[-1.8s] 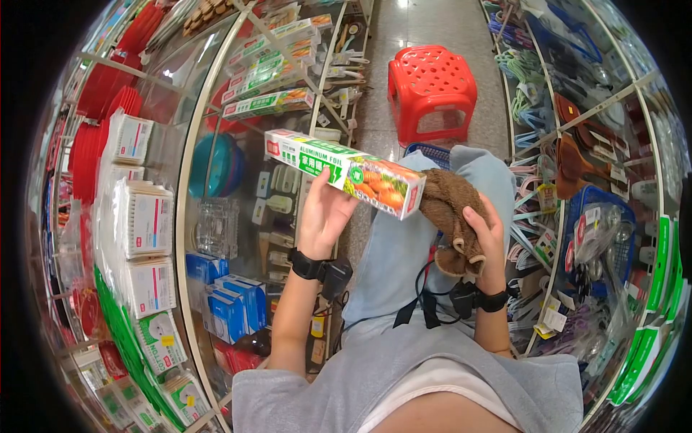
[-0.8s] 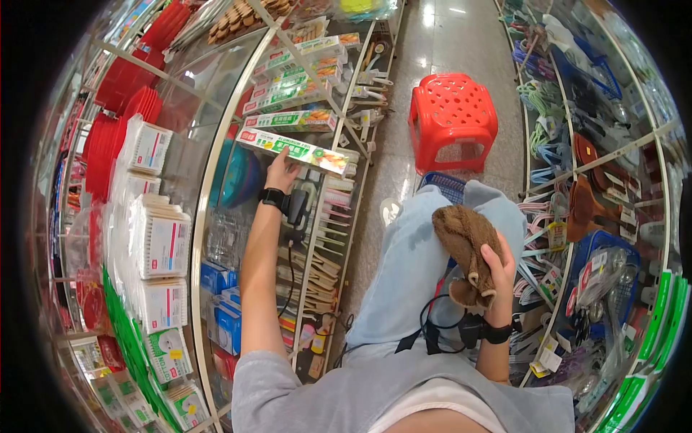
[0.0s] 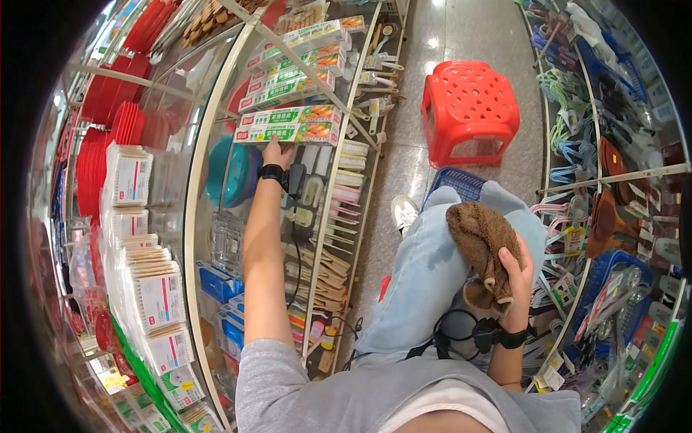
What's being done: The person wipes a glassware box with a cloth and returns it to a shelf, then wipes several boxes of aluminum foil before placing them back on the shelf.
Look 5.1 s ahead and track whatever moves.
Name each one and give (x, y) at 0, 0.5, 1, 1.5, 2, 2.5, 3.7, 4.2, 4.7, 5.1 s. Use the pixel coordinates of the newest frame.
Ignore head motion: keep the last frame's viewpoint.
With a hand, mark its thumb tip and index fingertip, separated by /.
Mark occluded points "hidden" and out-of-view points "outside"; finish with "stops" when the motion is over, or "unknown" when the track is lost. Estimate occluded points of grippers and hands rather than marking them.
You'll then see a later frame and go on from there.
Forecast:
aluminum foil box: (283, 91) (283, 91) (283, 91) (284, 90) (280, 88) (260, 106) (453, 305) (450, 281) (440, 295) (445, 297)
brown cloth: (483, 249) (483, 249) (487, 240) (487, 228) (493, 230) (490, 239) (495, 314) (397, 366) (440, 306) (442, 315)
left hand: (272, 133)/(280, 133) (275, 133)/(282, 132) (289, 108)/(281, 102) (314, 86)/(311, 72) (307, 79)/(306, 71) (263, 121)/(257, 99) (432, 367)/(411, 346) (390, 326)/(409, 316) (387, 333)/(415, 323) (401, 341)/(417, 318)
right hand: (503, 248)/(502, 228) (502, 247)/(501, 227) (507, 237)/(505, 218) (518, 223)/(499, 205) (524, 225)/(505, 207) (520, 233)/(502, 212) (509, 322)/(518, 289) (411, 387)/(397, 374) (447, 326)/(452, 305) (460, 330)/(462, 309)

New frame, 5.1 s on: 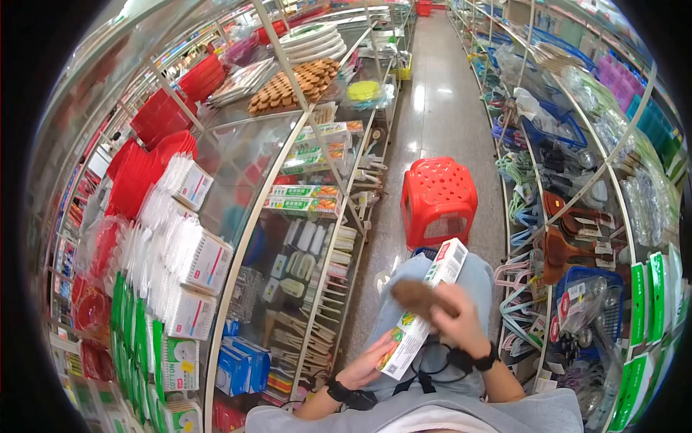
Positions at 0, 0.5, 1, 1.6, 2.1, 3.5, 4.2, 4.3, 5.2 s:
aluminum foil box: (424, 310) (421, 275) (422, 282) (375, 253) (290, 237) (296, 217) stops
brown cloth: (423, 300) (402, 317) (480, 254) (421, 319) (472, 293) (483, 286) (483, 290) (488, 295) (492, 290)
left hand: (393, 343)/(404, 330) (395, 344)/(393, 317) (399, 360)/(391, 320) (358, 290)/(367, 276) (304, 244)/(306, 241) (310, 217)/(295, 220) (304, 151)/(303, 144) (300, 149)/(301, 140) (317, 154)/(315, 134)
right hand: (438, 311)/(436, 293) (418, 343)/(415, 320) (488, 261)/(497, 246) (432, 340)/(431, 320) (484, 299)/(485, 282) (502, 283)/(486, 273) (503, 289)/(488, 277) (508, 292)/(492, 279) (512, 290)/(496, 276)

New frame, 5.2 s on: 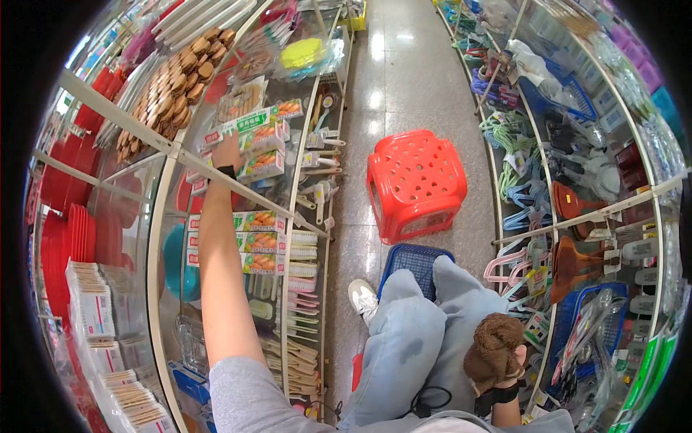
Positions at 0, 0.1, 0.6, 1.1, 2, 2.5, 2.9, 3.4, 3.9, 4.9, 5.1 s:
aluminum foil box: (242, 171) (239, 169) (189, 188) (245, 294) (406, 377) (399, 385) (387, 379) (369, 371) (385, 377) (380, 371) (400, 361)
brown cloth: (494, 349) (494, 348) (486, 350) (477, 367) (450, 432) (441, 420) outside outside (438, 429) outside outside
left hand: (244, 161)/(235, 134) (239, 163)/(235, 137) (204, 177)/(201, 164) (262, 319)/(237, 285) (388, 417)/(398, 398) (384, 406)/(414, 393) (365, 401)/(405, 382) (347, 395)/(378, 372) (377, 406)/(397, 394) outside/(388, 393) outside/(398, 403)
right hand: (519, 351)/(500, 327) (517, 348)/(497, 327) (510, 348)/(487, 329) (497, 369)/(482, 346) outside outside/(446, 427) outside outside outside outside outside

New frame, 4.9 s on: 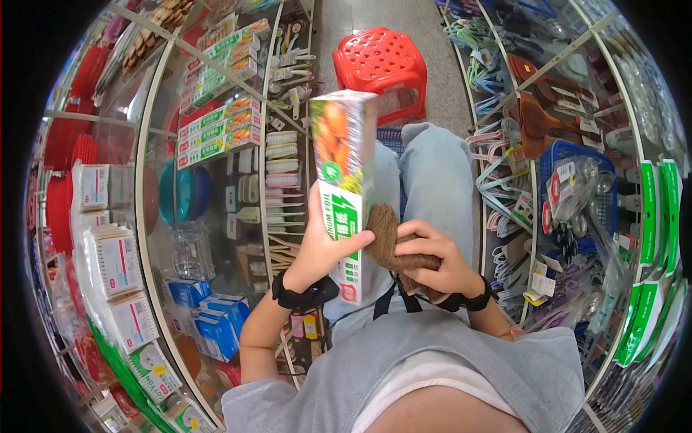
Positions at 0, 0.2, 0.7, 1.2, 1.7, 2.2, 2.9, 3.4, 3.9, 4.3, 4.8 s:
aluminum foil box: (344, 200) (359, 182) (312, 155) (304, 194) (316, 187) (329, 176) (314, 167) (255, 162) (219, 167) (213, 168) (217, 163)
brown cloth: (396, 247) (394, 245) (410, 217) (442, 197) (448, 199) (447, 198) (448, 198) (447, 197) stops
left hand: (371, 234)/(333, 176) (360, 235)/(332, 159) (320, 195)/(295, 141) (284, 165)/(314, 160) (292, 162)/(323, 163) (338, 200)/(322, 153) (313, 190)/(325, 141) (257, 179)/(257, 145) (217, 173)/(218, 157) (211, 170)/(210, 159) (214, 166)/(214, 154)
right hand: (411, 272)/(395, 254) (406, 266)/(394, 246) (424, 230)/(416, 204) (465, 196)/(446, 175) (475, 196)/(446, 180) (474, 197)/(443, 178) (472, 196)/(443, 179) (472, 196)/(444, 179) (467, 192)/(443, 174) stops

